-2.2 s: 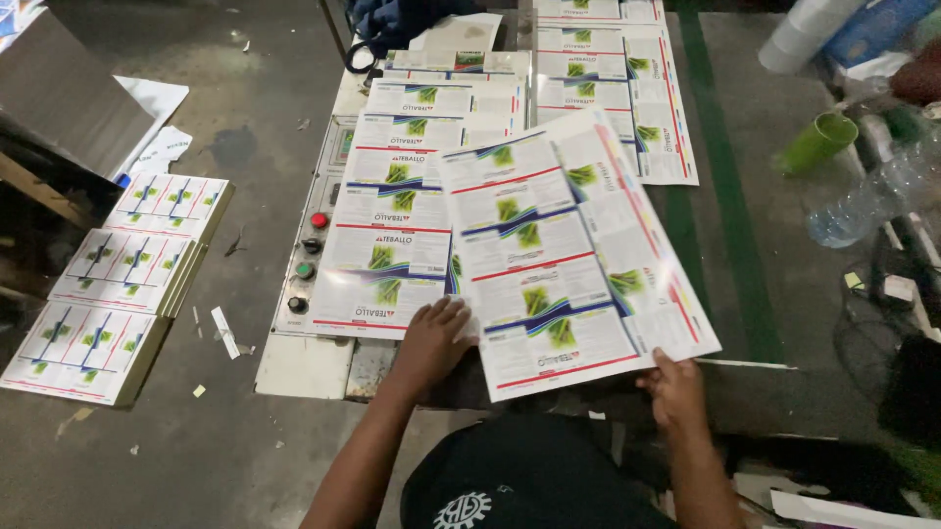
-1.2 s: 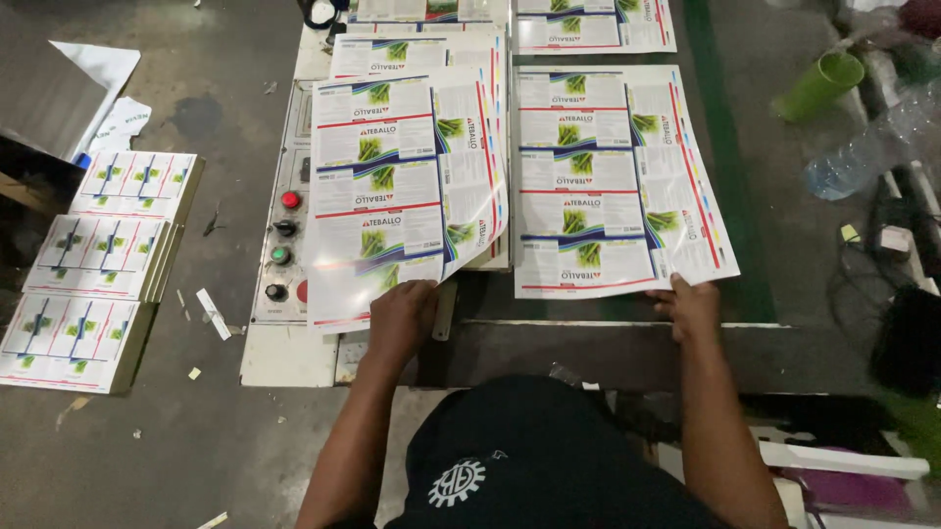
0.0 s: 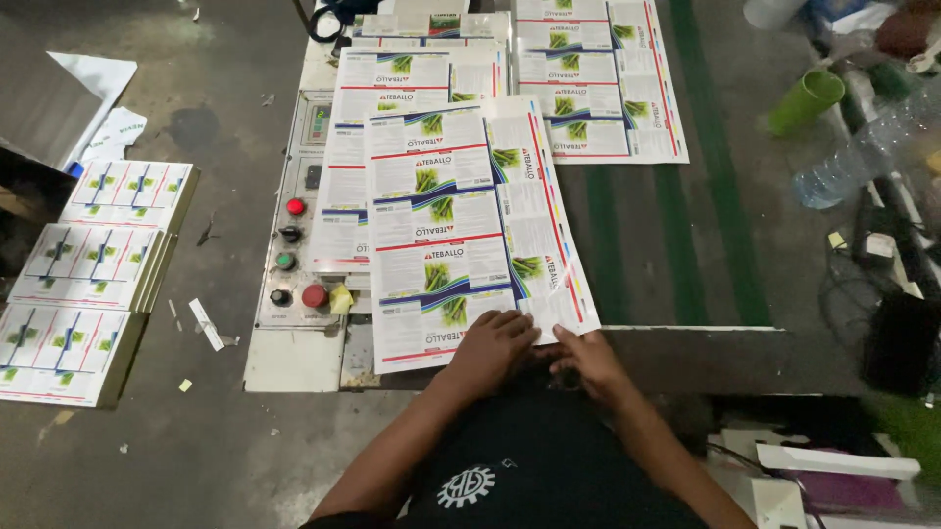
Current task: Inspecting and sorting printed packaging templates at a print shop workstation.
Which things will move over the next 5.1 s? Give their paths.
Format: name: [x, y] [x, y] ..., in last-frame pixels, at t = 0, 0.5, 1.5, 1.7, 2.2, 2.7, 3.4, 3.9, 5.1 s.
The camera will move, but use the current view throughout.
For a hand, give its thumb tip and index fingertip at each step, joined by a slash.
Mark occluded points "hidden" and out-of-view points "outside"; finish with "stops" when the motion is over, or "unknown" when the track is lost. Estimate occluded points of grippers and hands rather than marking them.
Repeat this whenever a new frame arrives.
printed packaging sheet: [473, 231] [585, 220] [603, 145] [510, 69] stops
printed packaging sheet: [353, 159] [353, 159] [389, 117] [358, 113] [398, 179] [517, 210] [624, 191] [617, 122] [659, 15]
printed packaging sheet: hidden hidden hidden hidden [323, 185] [323, 185] [421, 157] [432, 144] [645, 192]
left hand: [529, 354]/[536, 331] [449, 292]/[428, 253] [407, 263]/[409, 264] [396, 245]/[388, 251] [512, 306]/[520, 285] [469, 290]/[473, 270] [431, 277]/[432, 281] [428, 268]/[430, 261] [439, 280]/[424, 251]
right hand: [557, 330]/[551, 322] [677, 329]/[678, 317] [676, 225]/[672, 223] [672, 247]/[685, 241] [561, 307]/[554, 287] [629, 300]/[623, 293] [666, 310]/[662, 304] [642, 226]/[637, 222] [687, 314]/[684, 306]

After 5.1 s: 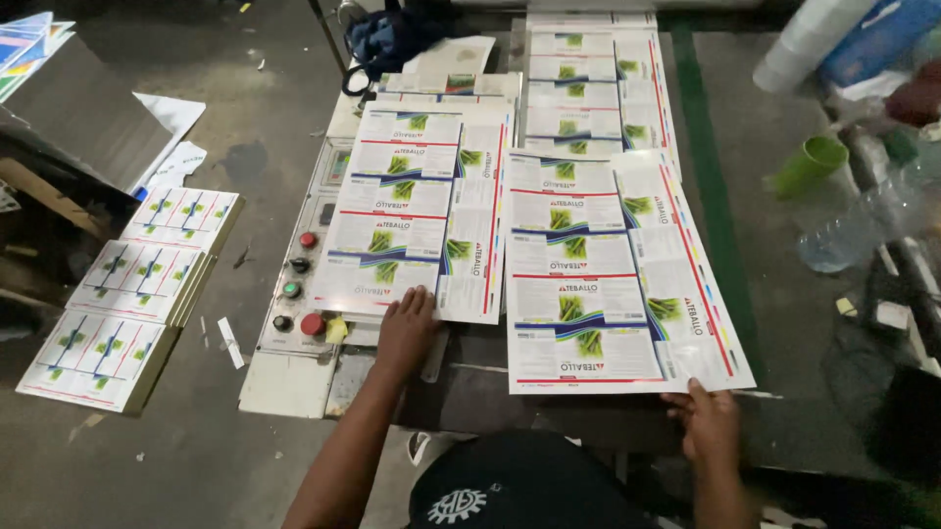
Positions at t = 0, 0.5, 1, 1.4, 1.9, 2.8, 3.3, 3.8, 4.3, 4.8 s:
printed packaging sheet: [615, 267] [619, 280] [687, 109] [687, 109] [687, 109] [687, 109] [687, 109] [687, 109] [687, 109] hidden
printed packaging sheet: [418, 206] [429, 236] [440, 258] [478, 290] [589, 286] [614, 269] [736, 201] stops
printed packaging sheet: hidden hidden [442, 139] [442, 139] [442, 139] [449, 236] [464, 220] [496, 211] [496, 212] [545, 231]
left hand: [437, 329]/[426, 299] [427, 329]/[427, 327] [443, 361]/[446, 347] [527, 411]/[528, 393] [454, 337]/[432, 295] [435, 328]/[433, 326] [455, 276]/[448, 277] [460, 278]/[452, 280] [467, 275]/[461, 276] [536, 359]/[542, 337]
right hand: [690, 386]/[689, 377] [673, 397]/[669, 388] [646, 348]/[650, 337] [544, 382]/[533, 379] [667, 382]/[664, 375] [662, 375]/[656, 368] [498, 524]/[455, 509] outside outside [557, 353]/[546, 340]

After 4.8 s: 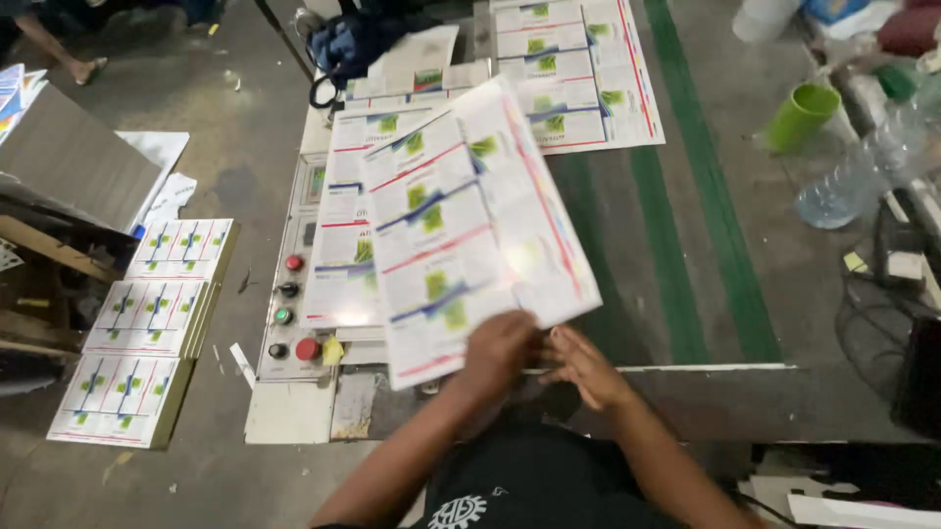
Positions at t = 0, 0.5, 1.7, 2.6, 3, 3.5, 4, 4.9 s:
printed packaging sheet: [473, 235] [591, 202] [515, 30] [515, 30] [515, 30] [515, 30] [515, 30] hidden
printed packaging sheet: [350, 206] [350, 206] [461, 200] [581, 214] [574, 175] [540, 68] stops
printed packaging sheet: hidden hidden [353, 195] [391, 198] [387, 202] [453, 268] [546, 257] [602, 247]
printed packaging sheet: hidden hidden hidden hidden hidden [312, 218] [312, 218] [411, 223]
left hand: [530, 343]/[532, 319] [456, 316]/[431, 275] [541, 348]/[536, 318] [428, 295]/[426, 295] [406, 292]/[405, 284] [550, 374]/[545, 361] [457, 335]/[441, 302] [429, 318]/[425, 319]
right hand: [551, 332]/[540, 319] [679, 311]/[676, 304] [584, 324]/[578, 312] [687, 343]/[686, 335] [665, 293]/[662, 290] [566, 359]/[554, 356] [670, 333]/[666, 323] [703, 369]/[699, 362]

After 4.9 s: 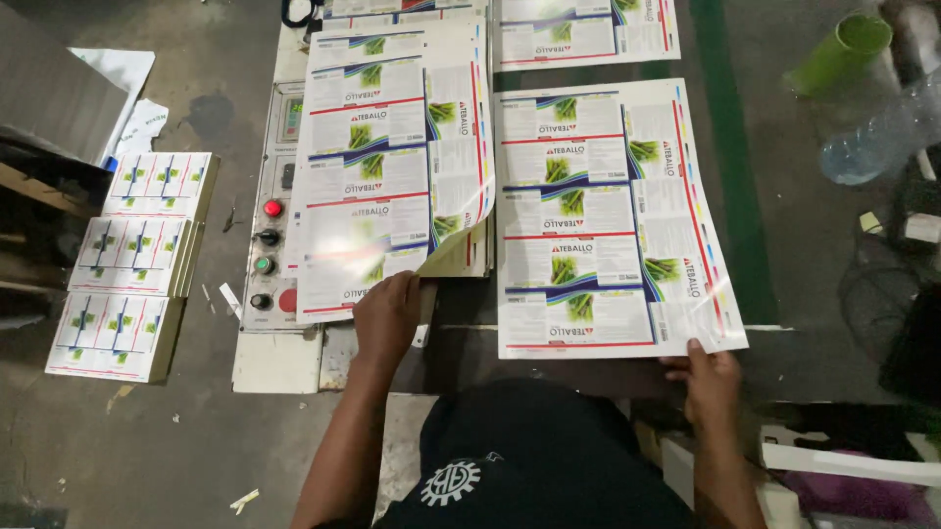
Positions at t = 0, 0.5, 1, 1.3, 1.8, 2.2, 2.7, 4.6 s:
printed packaging sheet: [610, 217] [599, 144] [542, 23] [542, 23] [542, 23] [542, 23] [542, 23] hidden
printed packaging sheet: [394, 191] [378, 201] [463, 230] [541, 217] [632, 226] [614, 222] [596, 136] outside
printed packaging sheet: hidden hidden [312, 180] [312, 180] [352, 178] [359, 202] [343, 217] [586, 245]
left hand: [417, 279]/[413, 280] [417, 298]/[417, 286] [539, 346]/[543, 327] [471, 284]/[471, 266] [418, 281]/[415, 268] [417, 278]/[414, 272] [423, 296]/[422, 288] [397, 276]/[397, 275]
right hand: [695, 340]/[691, 332] [671, 246]/[668, 241] [555, 331]/[544, 322] [641, 313]/[634, 305] [715, 342]/[712, 333] [692, 347]/[686, 340] [662, 252]/[656, 245] [722, 354]/[720, 349]

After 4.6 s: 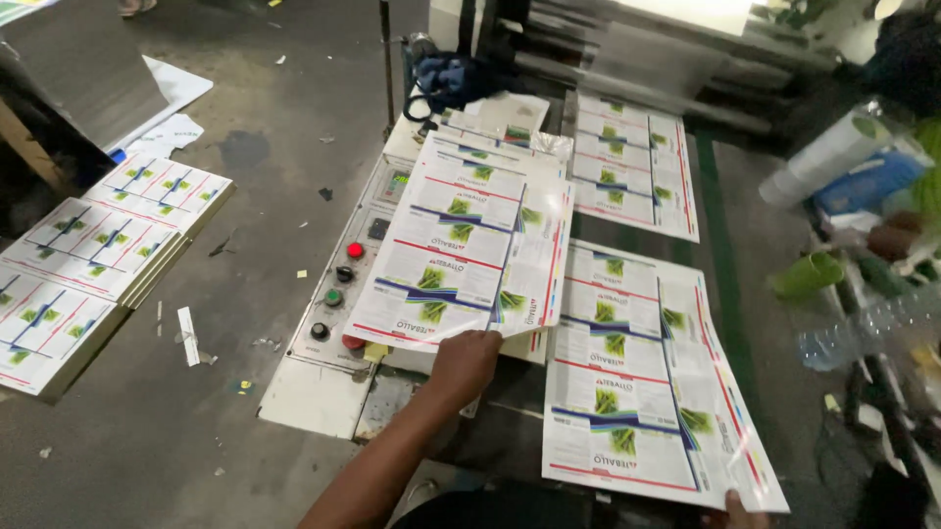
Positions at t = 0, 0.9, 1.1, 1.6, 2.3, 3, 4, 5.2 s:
printed packaging sheet: [647, 367] [668, 239] [668, 239] [668, 239] [668, 239] [668, 239] hidden hidden
printed packaging sheet: [468, 242] [664, 262] [766, 268] [805, 301] [812, 306] [802, 181] stops
printed packaging sheet: hidden [545, 166] [545, 166] [545, 166] [541, 236] [597, 285] [648, 332] [629, 304]
left hand: [491, 349]/[490, 348] [555, 391]/[557, 378] [599, 412]/[601, 398] [548, 353]/[547, 332] [543, 321]/[540, 319] [596, 387]/[594, 380] [530, 351]/[525, 332] [492, 344]/[489, 346]
right hand: [727, 502]/[720, 497] [666, 368]/[664, 359] [610, 415]/[596, 398] [693, 428]/[685, 420] [719, 454]/[718, 444] [658, 414]/[647, 405] [716, 442]/[713, 431] [663, 422]/[654, 416]

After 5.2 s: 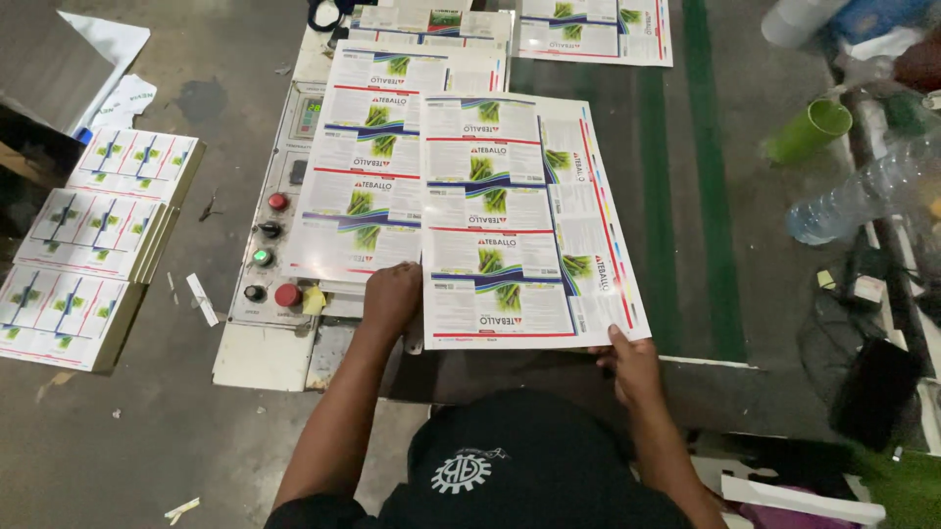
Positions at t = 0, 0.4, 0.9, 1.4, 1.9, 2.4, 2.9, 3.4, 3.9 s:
printed packaging sheet: [523, 220] [589, 226] [602, 164] [594, 32] outside outside outside outside hidden
printed packaging sheet: [375, 159] [403, 155] [424, 138] [451, 82] outside [613, 106] [635, 37] outside outside
printed packaging sheet: hidden hidden hidden hidden [400, 89] [400, 89] [448, 80] [479, 45] [536, 156]
left hand: [414, 278]/[412, 280] [415, 274]/[415, 278] [415, 277]/[416, 278] [420, 278]/[417, 262] [514, 266]/[517, 242] [471, 273]/[461, 245] [442, 281]/[441, 265] [434, 268]/[434, 251] [559, 324]/[566, 298]
right hand: [611, 328]/[606, 321] [662, 345]/[663, 335] [665, 267]/[664, 259] [644, 115]/[638, 114] [556, 268]/[540, 249] [655, 263]/[655, 253] [651, 210]/[656, 201] [632, 185]/[634, 180] [582, 304]/[575, 296]

